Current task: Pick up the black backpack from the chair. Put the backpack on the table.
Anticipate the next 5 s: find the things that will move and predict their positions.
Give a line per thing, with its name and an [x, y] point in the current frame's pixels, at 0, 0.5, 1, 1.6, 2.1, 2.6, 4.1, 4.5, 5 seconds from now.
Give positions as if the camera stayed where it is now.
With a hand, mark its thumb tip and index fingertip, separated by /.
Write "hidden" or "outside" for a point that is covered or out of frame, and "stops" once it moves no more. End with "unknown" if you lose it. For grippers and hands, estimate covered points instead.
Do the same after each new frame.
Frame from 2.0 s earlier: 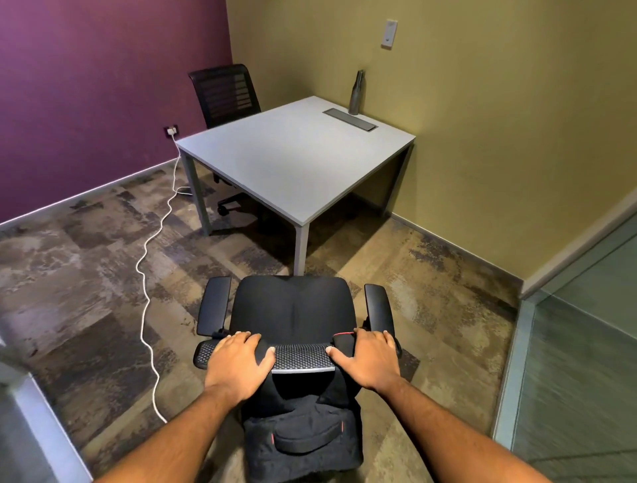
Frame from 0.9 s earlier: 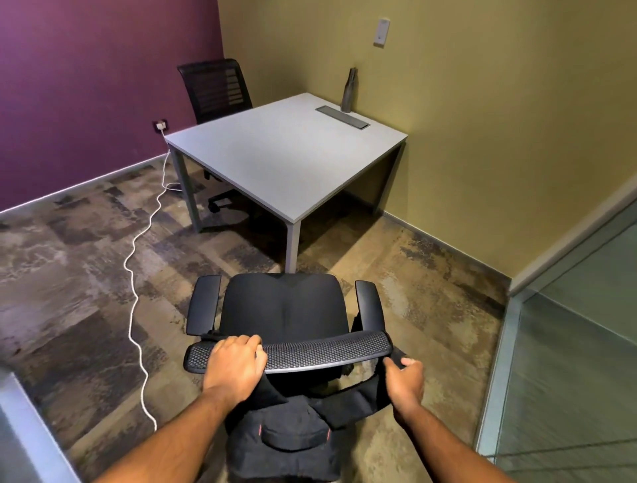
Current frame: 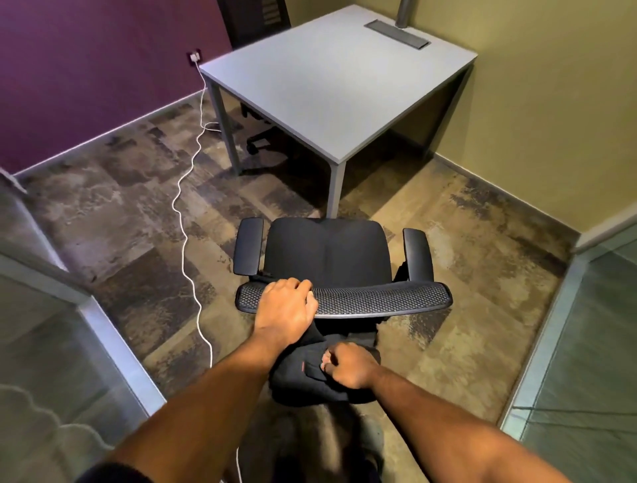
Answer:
black Lenovo backpack: [317, 372] [307, 379] [307, 397] [330, 414] [410, 426] [511, 421] [604, 169] [611, 105] [588, 23]
left hand: [309, 292]/[307, 290] [274, 284]/[269, 277] [248, 304]/[242, 289] [304, 376]/[306, 361] [412, 400]/[411, 386] [498, 382]/[511, 377] [591, 128]/[596, 123] [586, 67]/[583, 65] outside
right hand: [324, 364]/[335, 370] [304, 361]/[330, 372] [304, 371]/[328, 384] [318, 396]/[340, 394] [415, 412]/[428, 405] [517, 400]/[541, 402] [631, 140]/[628, 137] [620, 75]/[621, 74] outside

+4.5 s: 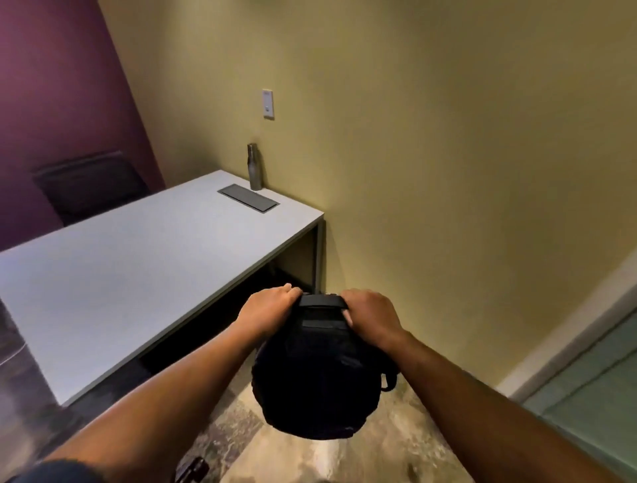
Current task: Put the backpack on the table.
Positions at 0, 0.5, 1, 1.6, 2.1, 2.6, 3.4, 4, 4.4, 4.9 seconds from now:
black Lenovo backpack: [317, 368] [298, 267] [278, 204] [270, 175] [272, 174] [280, 170] [280, 170] [284, 176] [288, 173] [289, 172]
left hand: [297, 303]/[301, 296] [276, 203]/[278, 199] [254, 139]/[257, 137] [250, 120]/[252, 119] [263, 120]/[269, 118] [279, 117]/[283, 115] [278, 128]/[283, 120] [255, 174]/[258, 195] [261, 167]/[260, 191] [267, 166]/[263, 182]
right hand: [342, 309]/[344, 307] [318, 204]/[322, 202] [293, 141]/[295, 139] [281, 121]/[284, 122] [286, 123]/[288, 123] [296, 122]/[296, 117] [284, 125]/[284, 119] [278, 141]/[277, 130] [283, 139]/[278, 130] [286, 142]/[279, 130]

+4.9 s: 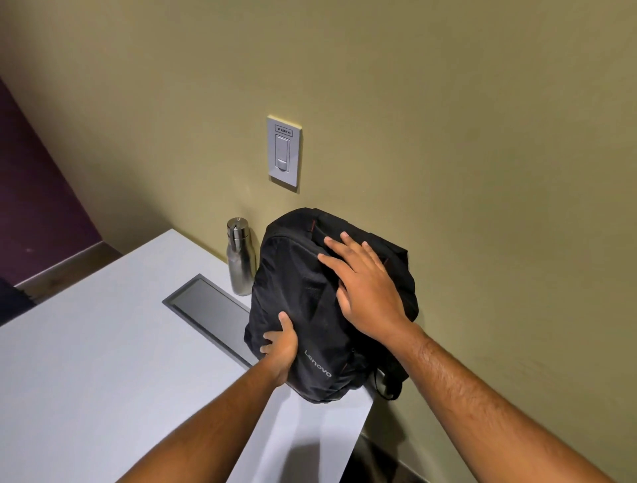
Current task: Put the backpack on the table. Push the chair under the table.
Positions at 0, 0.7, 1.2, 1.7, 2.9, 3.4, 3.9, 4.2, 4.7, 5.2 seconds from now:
left hand: [281, 312]/[267, 333] [265, 367]/[243, 323] outside outside unknown
right hand: [342, 284]/[323, 253] [302, 377]/[307, 327] outside/[342, 400] outside unknown

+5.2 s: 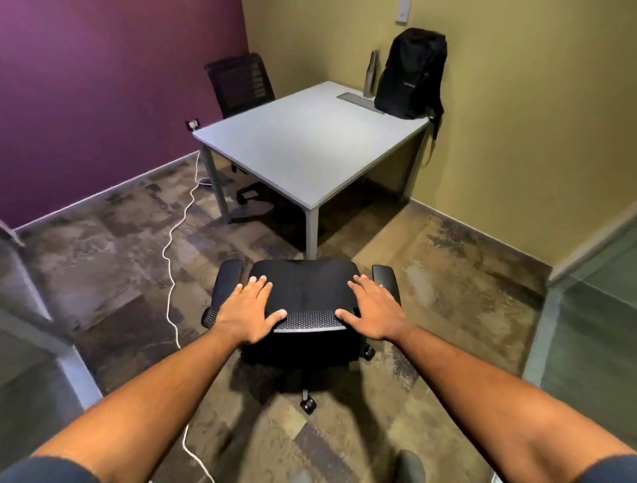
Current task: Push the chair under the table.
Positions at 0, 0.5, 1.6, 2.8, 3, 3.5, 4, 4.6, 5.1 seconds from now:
black mesh-back office chair: [304, 313] [298, 323] [379, 403] [407, 307] [419, 289] [458, 249] [462, 213] [457, 174] [459, 156]
left hand: [283, 309]/[267, 280] [281, 343]/[260, 331] [342, 425]/[321, 377] [395, 312]/[374, 289] [406, 291]/[384, 273] [450, 251]/[415, 241] [465, 214]/[429, 212] [468, 175]/[432, 183] [479, 153]/[437, 167]
right hand: [337, 310]/[351, 280] [324, 346]/[353, 330] [404, 454]/[440, 433] [435, 332]/[448, 311] [445, 309]/[454, 291] [481, 259]/[485, 245] [484, 219]/[484, 207] [481, 178]/[474, 169] [480, 156]/[468, 149]

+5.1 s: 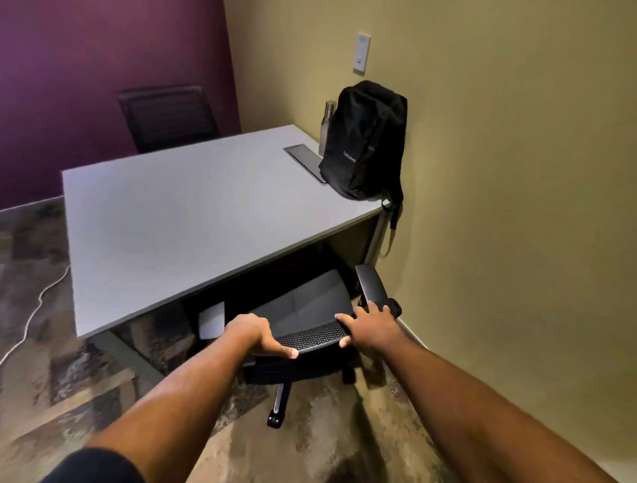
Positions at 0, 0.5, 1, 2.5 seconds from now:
black mesh-back office chair: [299, 333] [306, 303] [288, 274] [276, 257]
left hand: [303, 357]/[261, 338] [307, 313]/[265, 307] [290, 275]/[253, 282] [260, 256]/[232, 253]
right hand: [340, 341]/[338, 313] [334, 300]/[330, 278] [317, 264]/[312, 246] [293, 244]/[287, 225]

